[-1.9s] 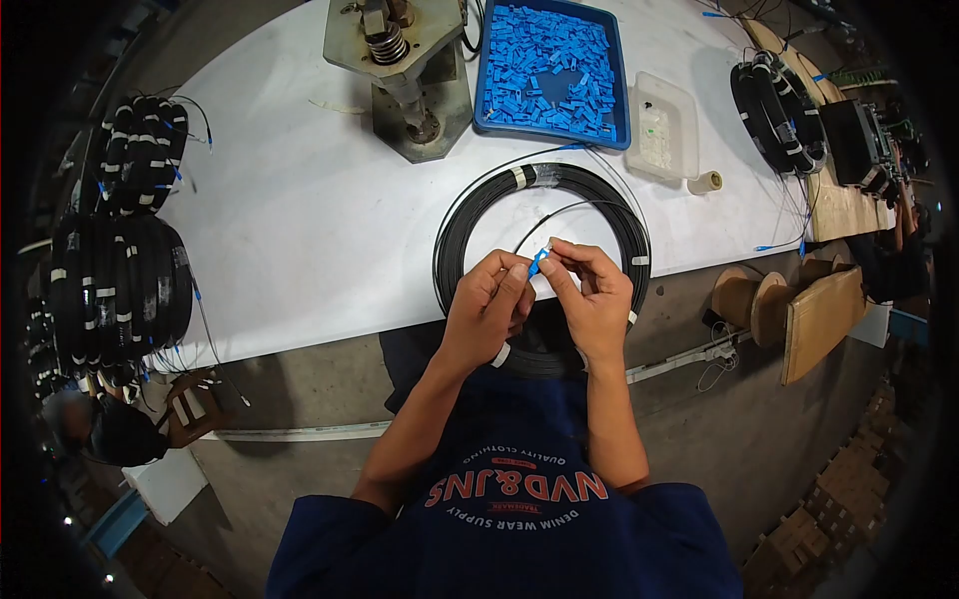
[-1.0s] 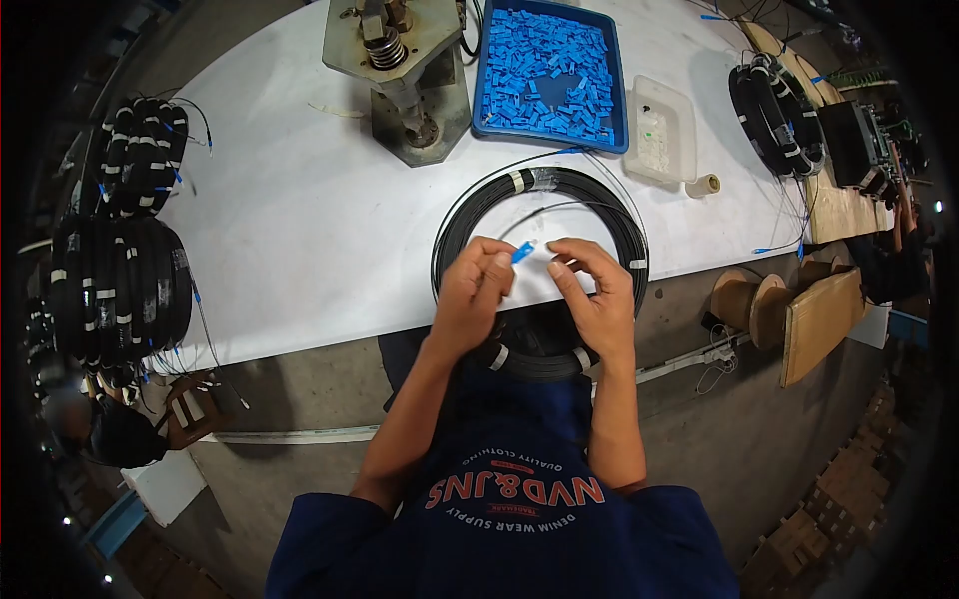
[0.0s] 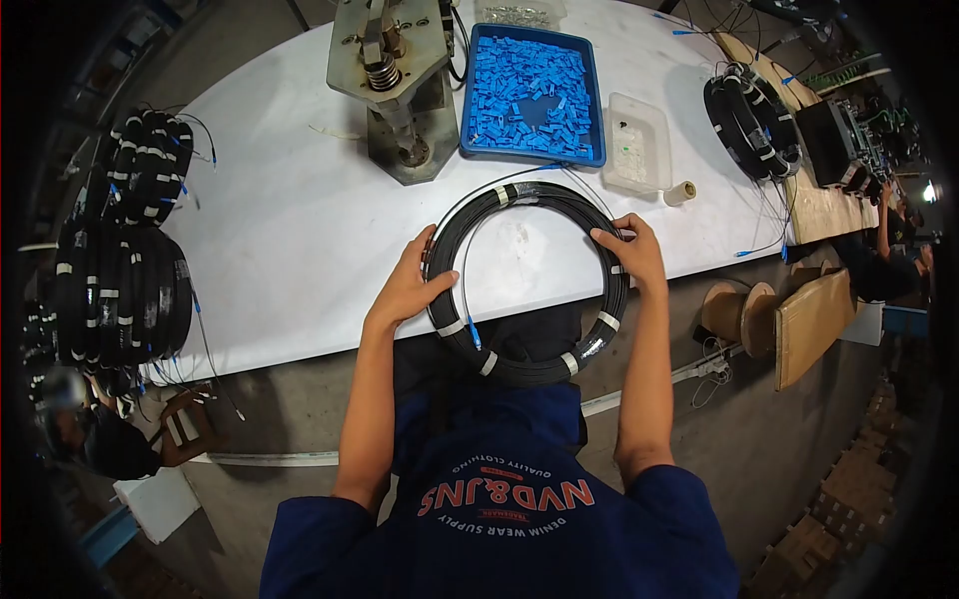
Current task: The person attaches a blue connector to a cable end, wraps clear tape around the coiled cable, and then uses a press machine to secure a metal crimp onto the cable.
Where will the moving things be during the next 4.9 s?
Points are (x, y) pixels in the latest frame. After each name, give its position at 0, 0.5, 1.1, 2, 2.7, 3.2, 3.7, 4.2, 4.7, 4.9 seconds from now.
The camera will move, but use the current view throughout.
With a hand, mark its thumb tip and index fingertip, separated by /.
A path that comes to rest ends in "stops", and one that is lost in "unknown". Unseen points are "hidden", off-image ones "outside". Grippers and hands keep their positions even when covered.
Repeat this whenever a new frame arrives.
coil of black cable with blue connector: (526, 280) (524, 282) (523, 280) (527, 282) (510, 290) (441, 254) (407, 169) (365, 186) stops
left hand: (457, 276)/(433, 229) (450, 256)/(434, 233) (455, 257)/(440, 237) (468, 277)/(427, 237) (426, 299)/(406, 259) (341, 280)/(316, 229) (360, 105)/(391, 60) (364, 151)/(368, 80) (329, 205)/(311, 134) (324, 205)/(311, 149)
right hand: (598, 232)/(612, 226) (588, 203)/(591, 200) (605, 194)/(601, 198) (592, 253)/(622, 228) (593, 268)/(612, 236) (547, 253)/(579, 217) (477, 237)/(511, 214) (438, 173)/(487, 97) (458, 114)/(464, 103) (511, 70)/(510, 71)

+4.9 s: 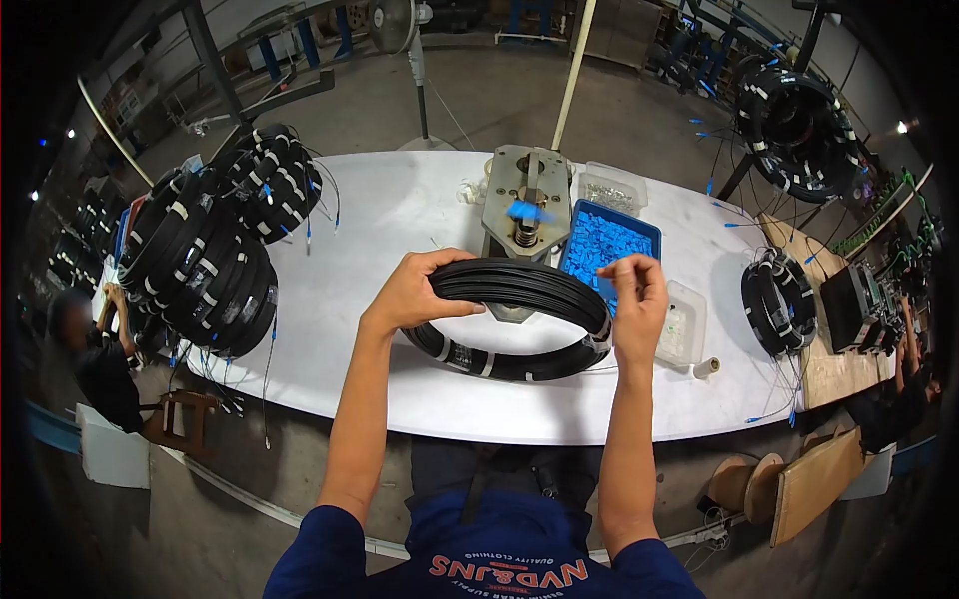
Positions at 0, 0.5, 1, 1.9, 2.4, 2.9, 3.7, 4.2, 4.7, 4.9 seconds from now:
coil of black cable with blue connector: (508, 316) (502, 316) (504, 309) (511, 296) stops
left hand: (475, 314)/(475, 271) (459, 282)/(463, 262) (464, 246)/(475, 251) (490, 244)/(488, 223) (488, 251)/(493, 217) (478, 239)/(482, 222) (434, 234)/(458, 255) (423, 237)/(434, 227) (561, 394)/(561, 380) (611, 415)/(615, 404)
right hand: (618, 265)/(616, 265) (656, 282)/(653, 273) (643, 294)/(644, 281) (574, 283)/(589, 249) (596, 260)/(598, 261) (602, 257)/(600, 263) (590, 261)/(596, 251) (614, 267)/(613, 254) (630, 365)/(622, 359) (648, 393)/(643, 389)

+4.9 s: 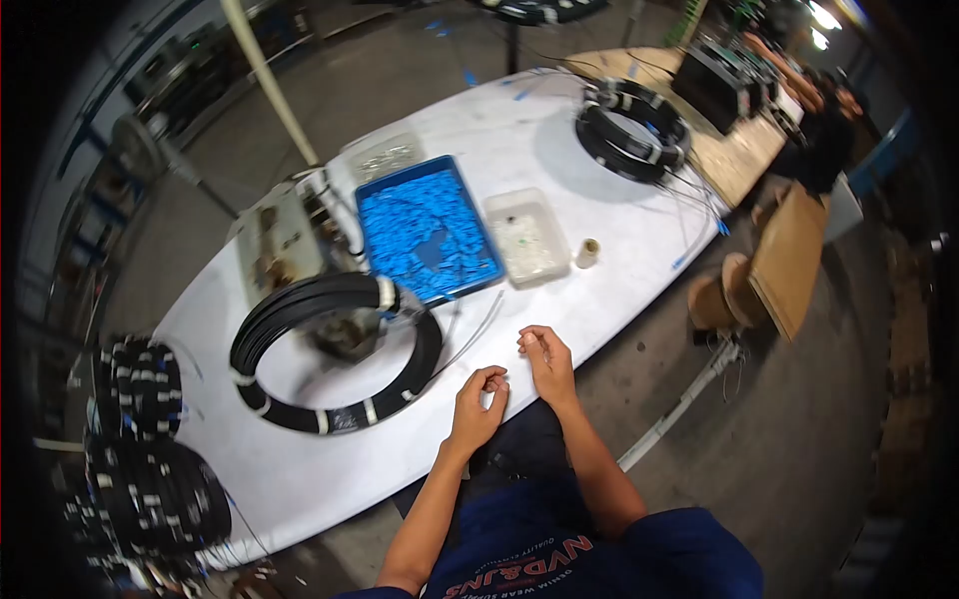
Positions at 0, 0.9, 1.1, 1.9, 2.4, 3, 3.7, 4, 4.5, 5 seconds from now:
coil of black cable with blue connector: (336, 353) (336, 353) (336, 353) (336, 353) (336, 353) (336, 350) (335, 362) (344, 361) (348, 381) (345, 385)
roll of clear tape on cardboard core: (587, 253) (592, 257) (588, 264) (426, 375) (397, 401) (313, 358) (301, 379) (308, 382) (296, 372) (283, 361)
left hand: (505, 385)/(502, 370) (574, 289)/(571, 262) (574, 298)/(567, 271) (427, 386)/(419, 381) (374, 419)/(372, 413) (268, 349)/(236, 309) (266, 351)/(253, 355) (275, 361)/(262, 356) (292, 410)/(277, 371) (292, 418)/(263, 365)
right hand: (528, 336)/(522, 333) (580, 263)/(601, 256) (576, 268)/(597, 263) (427, 393)/(427, 357) (394, 415)/(392, 374) (298, 349)/(302, 339) (280, 375)/(292, 361) (287, 378)/(287, 354) (305, 378)/(289, 353) (293, 367)/(279, 339)

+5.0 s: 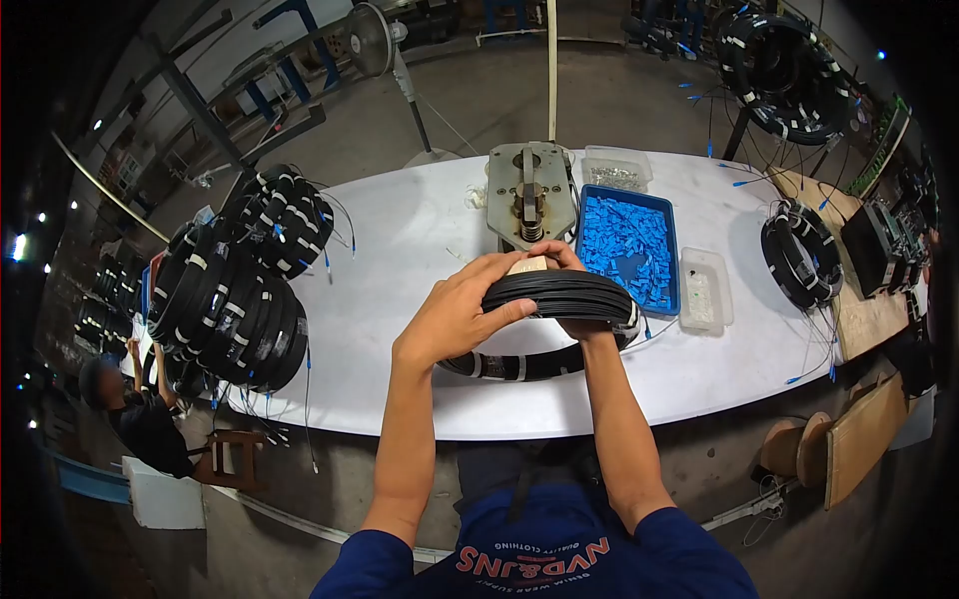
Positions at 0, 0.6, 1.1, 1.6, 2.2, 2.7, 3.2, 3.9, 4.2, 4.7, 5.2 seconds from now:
coil of black cable with blue connector: (536, 322) (542, 325) (544, 326) (548, 322) (547, 317) (545, 307) (548, 305) (547, 308) (549, 311) (544, 309) (541, 310)
roll of clear tape on cardboard core: (527, 267) (536, 269) (529, 266) (529, 248) (525, 241) (521, 239) (527, 252) (544, 311) (542, 327) (550, 326) (554, 322)
left hand: (532, 308)/(520, 257) (537, 311)/(523, 260) (542, 309)/(526, 266) (551, 303)/(489, 204) (548, 279)/(505, 209) (541, 263)/(511, 218) (519, 272)/(515, 226) (553, 262)/(530, 253) (552, 268)/(535, 252) (537, 281)/(540, 238) (530, 295)/(544, 238)
right hand: (538, 275)/(532, 249) (532, 318)/(535, 289) (524, 263)/(537, 271) (528, 248)/(529, 259) (533, 271)/(528, 228) (528, 244)/(527, 230) (528, 233)/(512, 245) (556, 296)/(533, 282) (555, 312)/(548, 291) (559, 307)/(543, 290) (562, 306)/(538, 278)

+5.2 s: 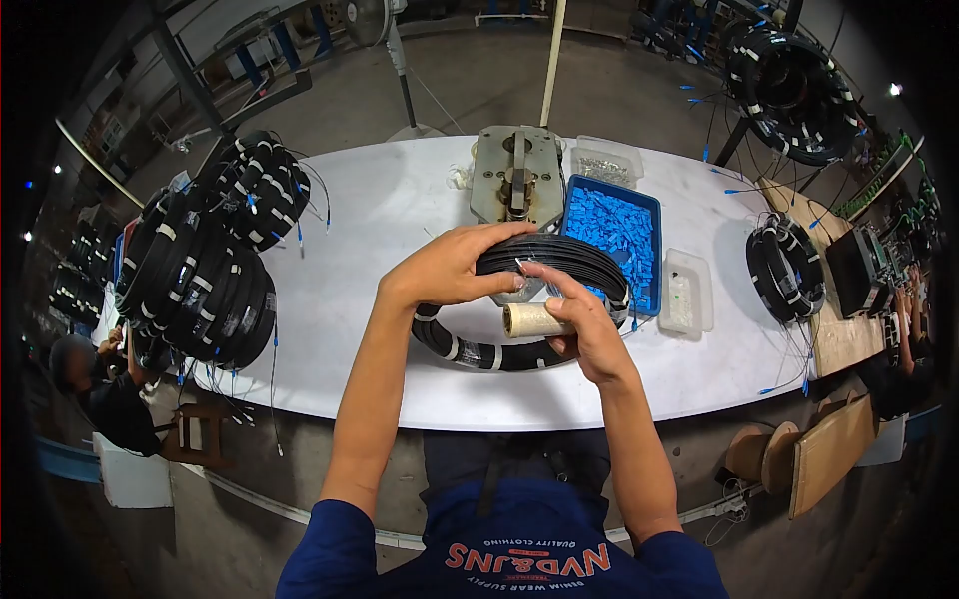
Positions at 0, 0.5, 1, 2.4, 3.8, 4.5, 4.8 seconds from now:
coil of black cable with blue connector: (520, 301) (521, 302) (536, 311) (533, 316) (529, 321) (520, 312) (528, 312)
roll of clear tape on cardboard core: (536, 319) (522, 332) hidden (535, 249) (531, 235) (522, 247) (528, 269)
left hand: (513, 288)/(532, 228) (521, 277)/(532, 232) (527, 319)/(545, 251) (522, 245)/(523, 250) (542, 323)/(510, 229) (516, 277)/(516, 262) (515, 278)/(531, 254)
right hand: (547, 303)/(523, 270) (531, 317)/(507, 315) (532, 293)/(533, 273) (573, 245)/(565, 251) (531, 264)/(531, 259) (528, 260)/(533, 241) (527, 277)/(533, 257)

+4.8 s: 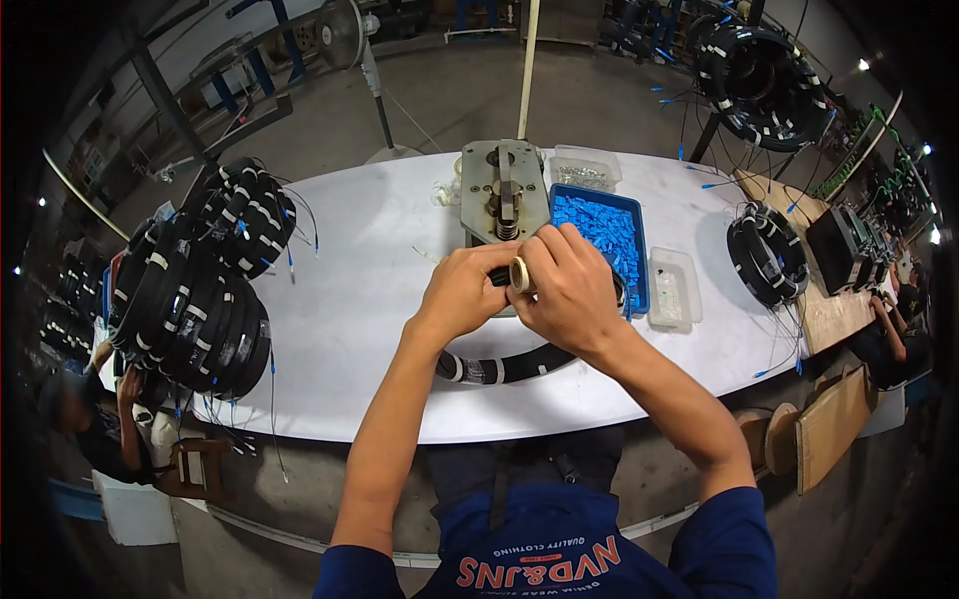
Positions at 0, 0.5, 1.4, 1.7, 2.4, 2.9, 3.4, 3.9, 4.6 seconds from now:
roll of clear tape on cardboard core: (526, 276) (554, 318) (532, 290) (525, 275) (549, 305) (549, 353) (526, 318) (532, 329) (531, 339)
left hand: (512, 286)/(525, 262) (544, 288)/(560, 253) (517, 278)/(546, 237) (514, 271)/(545, 229) (541, 280)/(559, 240) (523, 276)/(532, 235) (534, 289)/(535, 259) (526, 280)/(536, 256) (503, 311)/(494, 255)
right hand: (524, 283)/(530, 263) (544, 324)/(555, 301) (529, 295)/(536, 257) (529, 288)/(529, 260) (538, 311)/(543, 287) (533, 362)/(538, 348) (511, 334)/(522, 314) (529, 337)/(540, 324) (579, 318)/(587, 288)

